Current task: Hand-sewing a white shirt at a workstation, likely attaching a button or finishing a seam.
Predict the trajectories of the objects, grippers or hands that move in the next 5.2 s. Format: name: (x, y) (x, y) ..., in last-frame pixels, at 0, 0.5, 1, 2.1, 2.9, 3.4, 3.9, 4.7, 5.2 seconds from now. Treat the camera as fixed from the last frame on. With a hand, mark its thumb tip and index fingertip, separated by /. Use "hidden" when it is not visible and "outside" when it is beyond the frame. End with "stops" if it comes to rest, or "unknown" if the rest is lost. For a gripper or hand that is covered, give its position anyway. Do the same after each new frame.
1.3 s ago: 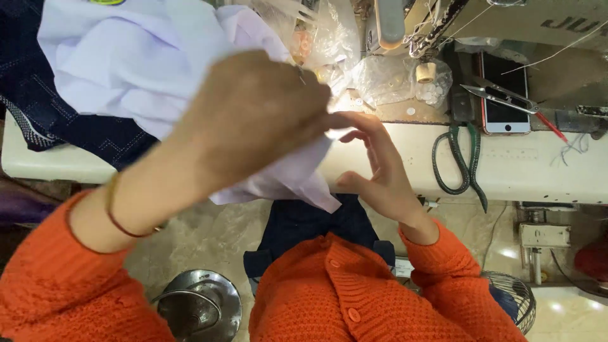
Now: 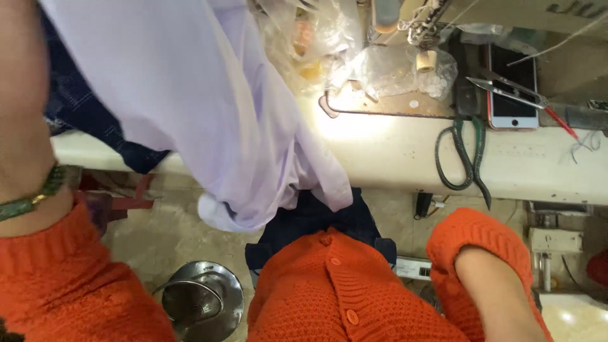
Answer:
white long-sleeved shirt: hidden hidden (191, 139) hidden (215, 96) (206, 79) (205, 77) (210, 79) (204, 77)

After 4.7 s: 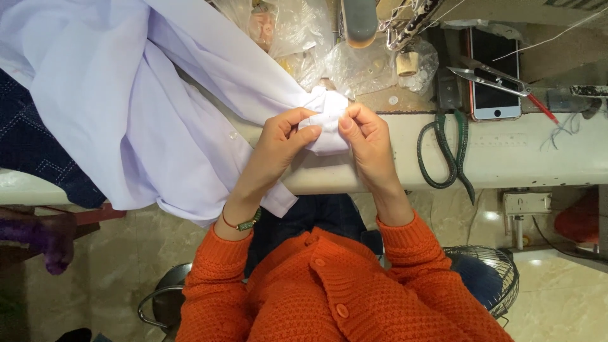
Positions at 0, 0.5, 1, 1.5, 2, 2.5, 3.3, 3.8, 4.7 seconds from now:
white long-sleeved shirt: (147, 95) (140, 94) (142, 102) (169, 131) (176, 120) (198, 135) (151, 83) (163, 82) (161, 88)
left hand: (320, 128)/(327, 123) (326, 134)/(331, 125) (257, 161)/(243, 146) (170, 205)/(158, 202) (200, 194)/(161, 189) (265, 227)/(266, 208) (336, 178)/(323, 129) (322, 123)/(330, 116) (287, 129)/(286, 101)
right hand: (341, 115)/(338, 126) (341, 115)/(338, 128) (360, 113)/(359, 111) (273, 216)/(267, 190) (305, 142)/(301, 133) (298, 205)/(305, 175) (337, 156)/(354, 101) (352, 138)/(343, 139) (379, 138)/(376, 136)

